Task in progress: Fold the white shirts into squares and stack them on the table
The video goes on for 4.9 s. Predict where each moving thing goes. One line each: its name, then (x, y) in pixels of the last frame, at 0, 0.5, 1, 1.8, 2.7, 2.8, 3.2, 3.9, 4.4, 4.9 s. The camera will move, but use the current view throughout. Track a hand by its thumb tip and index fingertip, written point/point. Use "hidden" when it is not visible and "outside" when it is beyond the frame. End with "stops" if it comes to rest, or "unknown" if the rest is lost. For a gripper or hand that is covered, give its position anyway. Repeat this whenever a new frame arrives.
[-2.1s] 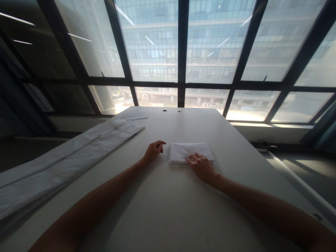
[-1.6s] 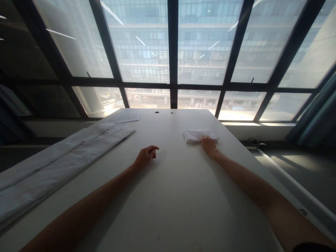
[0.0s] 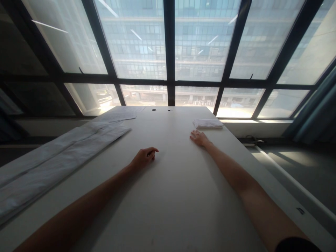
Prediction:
white long-sleeved collared shirt: (68, 153) (68, 153) (68, 153) (68, 153) (6, 180) (13, 182) (82, 171) (89, 172) (142, 168) (163, 158)
left hand: (155, 153)/(158, 153) (155, 153)/(159, 153) (157, 159)/(162, 153) (150, 158)/(154, 152) (94, 147)/(98, 146) (102, 144)/(106, 145) (143, 159)/(146, 152) (115, 175)/(125, 165) (148, 186)/(160, 178) (144, 170)/(157, 164)
right hand: (191, 136)/(191, 133) (189, 139)/(189, 135) (191, 142)/(190, 138) (192, 141)/(191, 138) (191, 141)/(191, 138) (191, 141)/(191, 138) (191, 142)/(190, 139) (191, 141)/(190, 138) (193, 132)/(189, 127) (188, 144)/(186, 146)

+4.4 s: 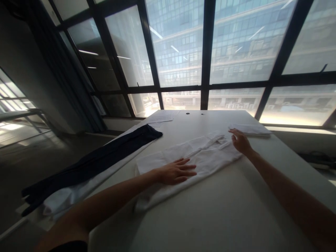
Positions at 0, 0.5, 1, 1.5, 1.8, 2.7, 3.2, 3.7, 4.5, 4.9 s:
white long-sleeved collared shirt: (192, 159) (203, 156) (207, 157) (200, 152) (197, 145) (194, 142) (199, 143) (201, 145) (196, 145) (195, 145)
left hand: (187, 179)/(197, 174) (183, 165)/(193, 161) (193, 141)/(196, 139) (200, 158)/(194, 147) (196, 148)/(192, 140) (190, 144)/(188, 138) (190, 144)/(188, 137) (193, 148)/(196, 142) (170, 134)/(171, 131) (165, 141)/(166, 139)
right hand: (231, 136)/(226, 131) (224, 148)/(222, 149) (221, 167)/(223, 173) (206, 165)/(207, 155) (198, 153)/(199, 145) (214, 133)/(214, 128) (221, 143)/(222, 140) (215, 151)/(215, 145) stops

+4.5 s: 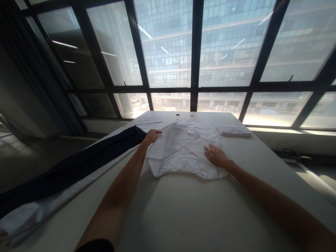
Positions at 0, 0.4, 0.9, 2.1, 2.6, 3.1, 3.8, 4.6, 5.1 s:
white long-sleeved collared shirt: (186, 147) (185, 147) (185, 147) (187, 156) (185, 156) (186, 151) stops
left hand: (160, 136)/(161, 134) (155, 144)/(156, 142) (164, 142)/(164, 139) unknown
right hand: (206, 153)/(205, 147) (206, 153)/(205, 147) (206, 153)/(205, 147) (212, 171)/(209, 162) (211, 169)/(208, 159) (206, 154)/(203, 150) (191, 167)/(194, 167) (194, 187)/(187, 177) (182, 173)/(176, 165)

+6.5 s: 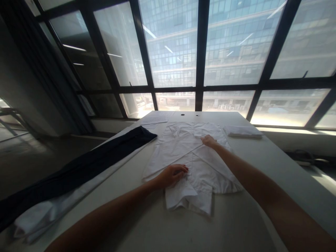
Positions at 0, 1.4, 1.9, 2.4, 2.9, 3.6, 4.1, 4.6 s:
left hand: (185, 174)/(188, 173) (114, 134)/(113, 132) (133, 134)/(136, 129) (170, 158)/(172, 152) stops

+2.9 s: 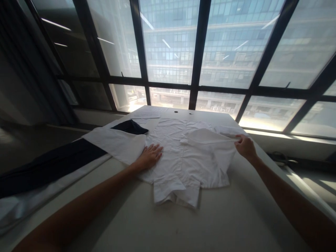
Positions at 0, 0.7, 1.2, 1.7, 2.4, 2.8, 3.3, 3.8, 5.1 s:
white long-sleeved collared shirt: (181, 150) (183, 150) (184, 149) (184, 149) (185, 147) (189, 146) stops
left hand: (160, 154)/(162, 148) (160, 153)/(162, 147) (160, 153)/(162, 147) (160, 152)/(161, 147) (176, 164)/(180, 155) (189, 158)/(191, 151) stops
right hand: (236, 143)/(235, 137) (214, 152)/(213, 152) (245, 133)/(243, 134) (266, 136)/(270, 140) (186, 156)/(186, 147) (189, 155)/(190, 148) (214, 151)/(217, 145) (192, 160)/(192, 152) (211, 168)/(203, 161)

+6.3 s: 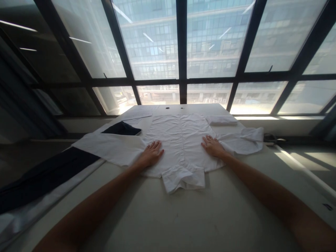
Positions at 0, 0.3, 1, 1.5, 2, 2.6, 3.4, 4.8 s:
left hand: (162, 151)/(162, 143) (162, 151)/(161, 144) (175, 155)/(175, 147) stops
right hand: (202, 143)/(203, 137) (203, 144)/(204, 138) (192, 150)/(190, 142) (202, 143)/(203, 138) (202, 143)/(203, 138) (202, 143)/(203, 139) (199, 141)/(200, 135) (188, 150)/(188, 144)

